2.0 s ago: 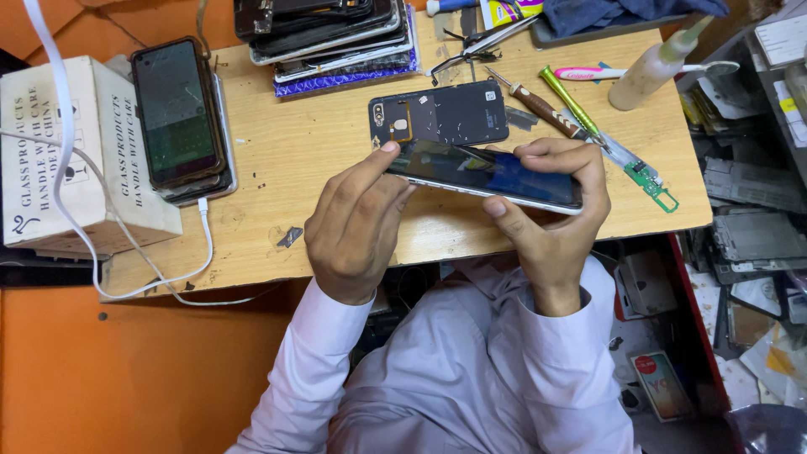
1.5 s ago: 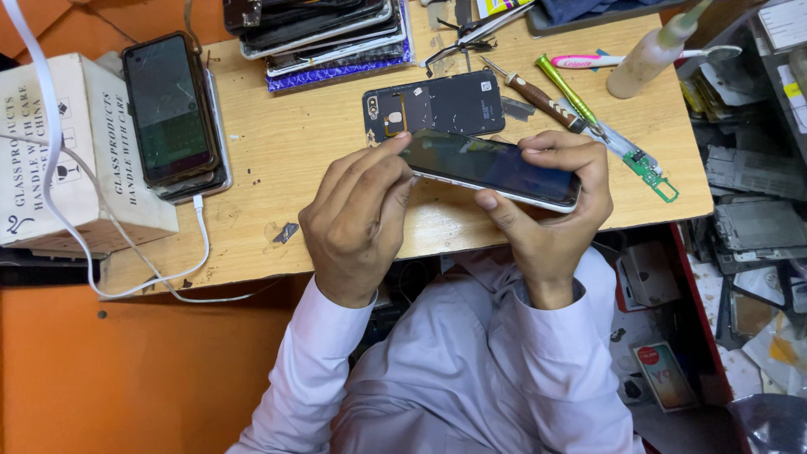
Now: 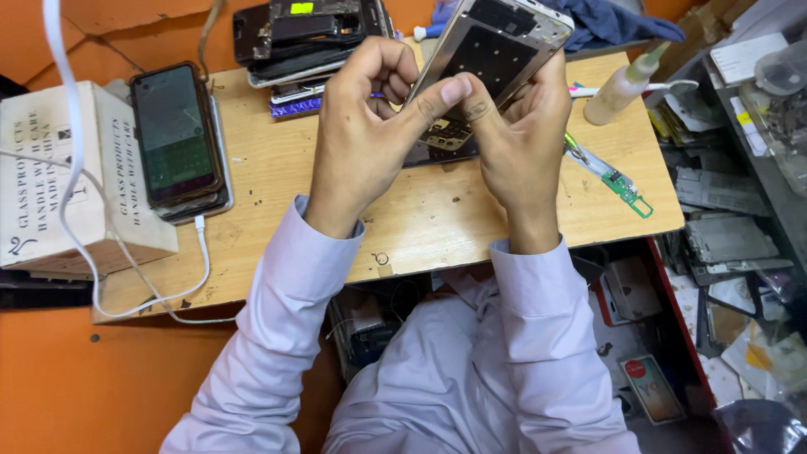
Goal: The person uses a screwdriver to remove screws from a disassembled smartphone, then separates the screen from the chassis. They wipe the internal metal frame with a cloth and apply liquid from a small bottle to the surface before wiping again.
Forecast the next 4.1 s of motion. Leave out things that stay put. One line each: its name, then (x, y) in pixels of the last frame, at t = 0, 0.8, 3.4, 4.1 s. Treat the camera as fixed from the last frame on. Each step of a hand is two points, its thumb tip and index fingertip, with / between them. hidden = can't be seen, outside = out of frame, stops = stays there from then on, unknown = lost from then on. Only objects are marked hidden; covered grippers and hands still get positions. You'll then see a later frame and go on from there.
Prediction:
smartphone body with screen and yellow-edged battery: (482, 69) (491, 80) hidden (496, 102)
silver phone chassis frame: (485, 61) (495, 74) hidden (492, 104)
left hand: (457, 89)/(416, 89) (485, 66)/(454, 51) unknown
right hand: (461, 80)/(495, 49) (467, 85)/(500, 59) (470, 126)/(487, 103) (469, 108)/(495, 96)

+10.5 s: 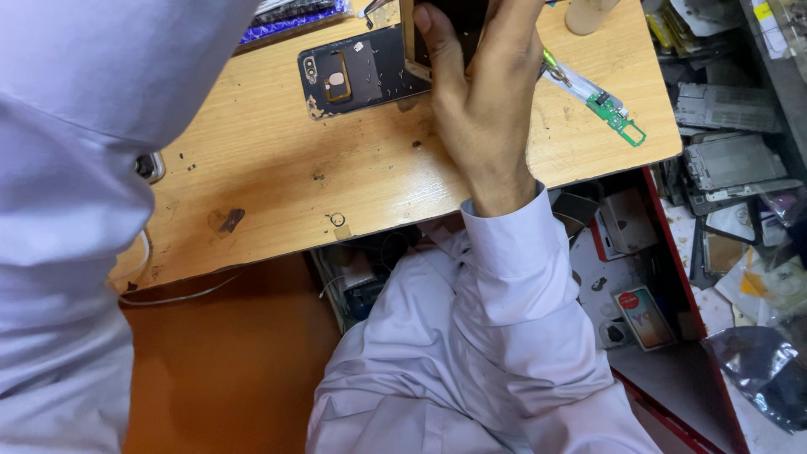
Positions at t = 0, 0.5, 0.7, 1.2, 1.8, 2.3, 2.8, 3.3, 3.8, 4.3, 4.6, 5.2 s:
smartphone body with screen and yellow-edged battery: (454, 28) (447, 18) (446, 14) (444, 28) (407, 42) (417, 39) (415, 35) (405, 51) (421, 83) (475, 65) (488, 62) (532, 63)
silver phone chassis frame: (414, 44) (414, 47) (411, 46) (468, 48) (406, 38) (416, 13) (410, 27) (399, 44) (396, 67) (386, 65) (377, 62) (358, 20)
right hand: (425, 3)/outside outside outside outside (448, 12)/outside (455, 16)/outside (435, 27)/outside (413, 31)/outside (425, 37)/outside (500, 21)/outside (518, 18)/outside (566, 24)/outside

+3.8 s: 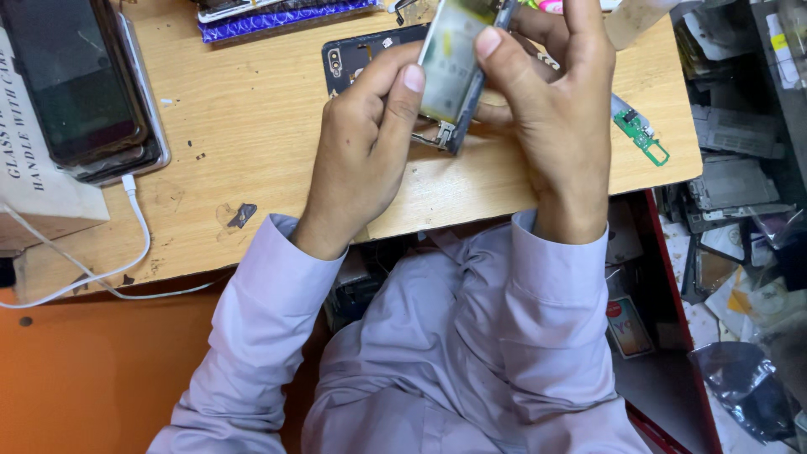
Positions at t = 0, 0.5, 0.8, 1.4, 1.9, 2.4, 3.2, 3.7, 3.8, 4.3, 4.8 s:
smartphone body with screen and yellow-edged battery: (473, 82) (526, 67) (537, 65) (588, 71) (585, 79) (590, 83) (498, 170) (475, 167) stops
silver phone chassis frame: (448, 63) (429, 60) (418, 55) (403, 8) (414, 13) (403, 29) outside outside outside (362, 6) (402, 21)
left hand: (418, 71)/(441, 60) (374, 58)/(407, 50) (363, 51)/(395, 46) outside (347, 25)/(361, 2) (330, 43)/(338, 25) (294, 32)/(283, 6) (283, 29)/outside (281, 25)/outside (286, 26)/outside (307, 48)/(313, 14)
right hand: (487, 35)/outside (563, 26)/outside (578, 23)/outside (633, 35)/outside (637, 38)/outside (624, 54)/outside (494, 183)/(474, 117) (454, 66)/(452, 49) (442, 56)/(439, 42) (449, 30)/(456, 16) (465, 2)/outside

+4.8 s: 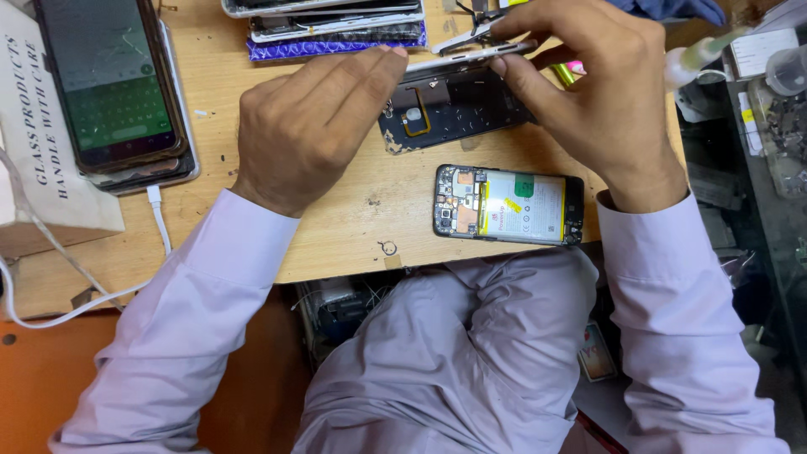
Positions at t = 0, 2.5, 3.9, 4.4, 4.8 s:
silver phone chassis frame: (456, 61) (483, 198) (477, 182) stops
blue cloth: (675, 10) hidden (565, 418) (585, 310) (593, 240)
left hand: (376, 76)/(395, 48) (475, 253)/(474, 232) (518, 392)/(498, 365) (527, 249)/(534, 184) (548, 219)/(540, 146)
right hand: (523, 56)/(521, 32) (764, 25)/(784, 35) (585, 418)/(549, 359) (577, 285)/(586, 268) (581, 253)/(576, 220)

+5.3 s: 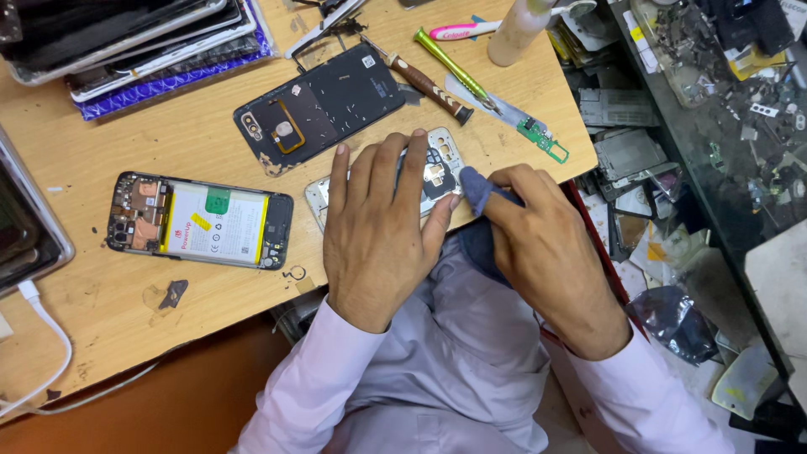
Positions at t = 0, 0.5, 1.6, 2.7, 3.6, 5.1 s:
blue cloth: (482, 208) (474, 179) (476, 208) (453, 220) (491, 204) (486, 210)
left hand: (453, 202)/(417, 134) (450, 207)/(417, 139) (453, 210)/(412, 142) (424, 198)/(416, 136) (421, 200)/(416, 137) (354, 255)/(337, 189)
right hand: (491, 212)/(471, 184) (481, 188)/(462, 170) (495, 226)/(475, 203) (499, 229)/(470, 218) (524, 214)/(487, 207) (531, 221)/(491, 210)

